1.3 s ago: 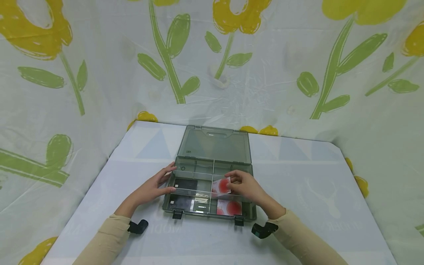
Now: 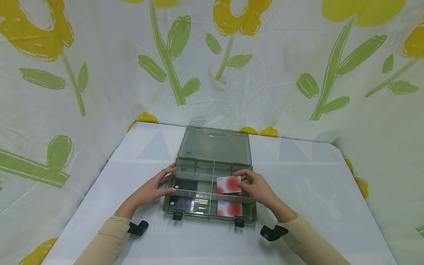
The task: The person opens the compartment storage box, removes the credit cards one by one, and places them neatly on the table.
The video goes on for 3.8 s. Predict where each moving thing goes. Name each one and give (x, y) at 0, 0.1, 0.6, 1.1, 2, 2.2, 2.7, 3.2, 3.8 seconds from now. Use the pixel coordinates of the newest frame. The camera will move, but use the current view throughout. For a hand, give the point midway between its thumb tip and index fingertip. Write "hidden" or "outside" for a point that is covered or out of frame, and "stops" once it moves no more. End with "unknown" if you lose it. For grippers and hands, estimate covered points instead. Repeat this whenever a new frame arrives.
white card with red circle: (229, 185) (230, 185) (240, 184) (255, 181) (272, 180) stops
right hand: (234, 181) (236, 181) (246, 180) (262, 176) (278, 176) stops

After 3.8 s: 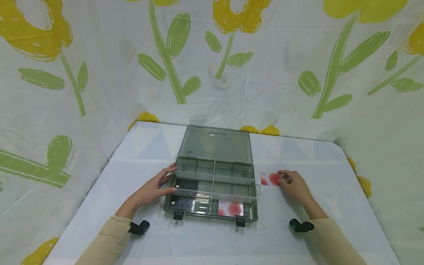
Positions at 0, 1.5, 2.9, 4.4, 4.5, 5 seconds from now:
right hand: (278, 178) (271, 179) (248, 198) (236, 209) stops

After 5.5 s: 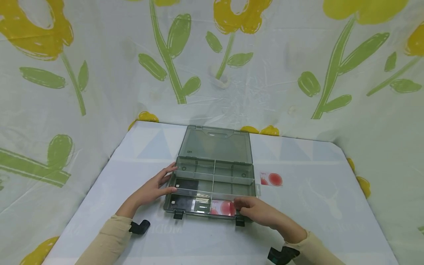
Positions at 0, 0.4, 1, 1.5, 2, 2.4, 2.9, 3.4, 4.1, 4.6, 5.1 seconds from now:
right hand: (235, 208) (234, 209) (237, 207) (238, 205) (237, 201) (235, 199) (227, 199) (220, 203) (221, 202) (226, 199) (231, 199)

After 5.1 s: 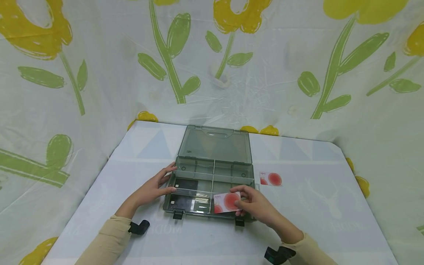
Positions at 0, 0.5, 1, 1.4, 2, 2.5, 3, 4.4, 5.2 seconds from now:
white card with red circle: (227, 202) (236, 199) (253, 195) (266, 192) (275, 193) stops
right hand: (231, 199) (240, 196) (258, 191) (272, 188) (281, 191) (279, 193) (278, 195) (279, 191) (266, 184)

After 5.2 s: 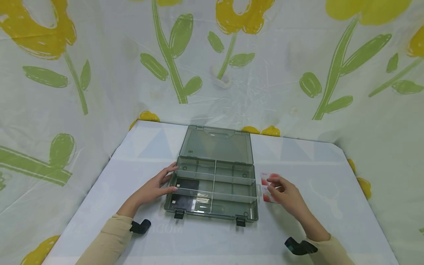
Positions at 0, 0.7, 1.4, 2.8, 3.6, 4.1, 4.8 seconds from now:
right hand: (267, 185) (244, 182) (223, 181) (193, 185) (193, 183) (193, 182) (192, 179)

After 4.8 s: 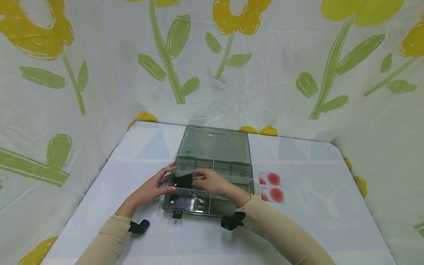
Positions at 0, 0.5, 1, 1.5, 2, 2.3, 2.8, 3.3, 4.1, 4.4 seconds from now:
black chip card: (183, 182) (182, 182) (181, 181) (181, 181) (181, 181) (181, 180) (182, 179) (186, 179) (197, 178) (204, 178)
right hand: (190, 178) (188, 175) (183, 176) (180, 178) (181, 177) (183, 176) (185, 175) (190, 175) (203, 175) (209, 174)

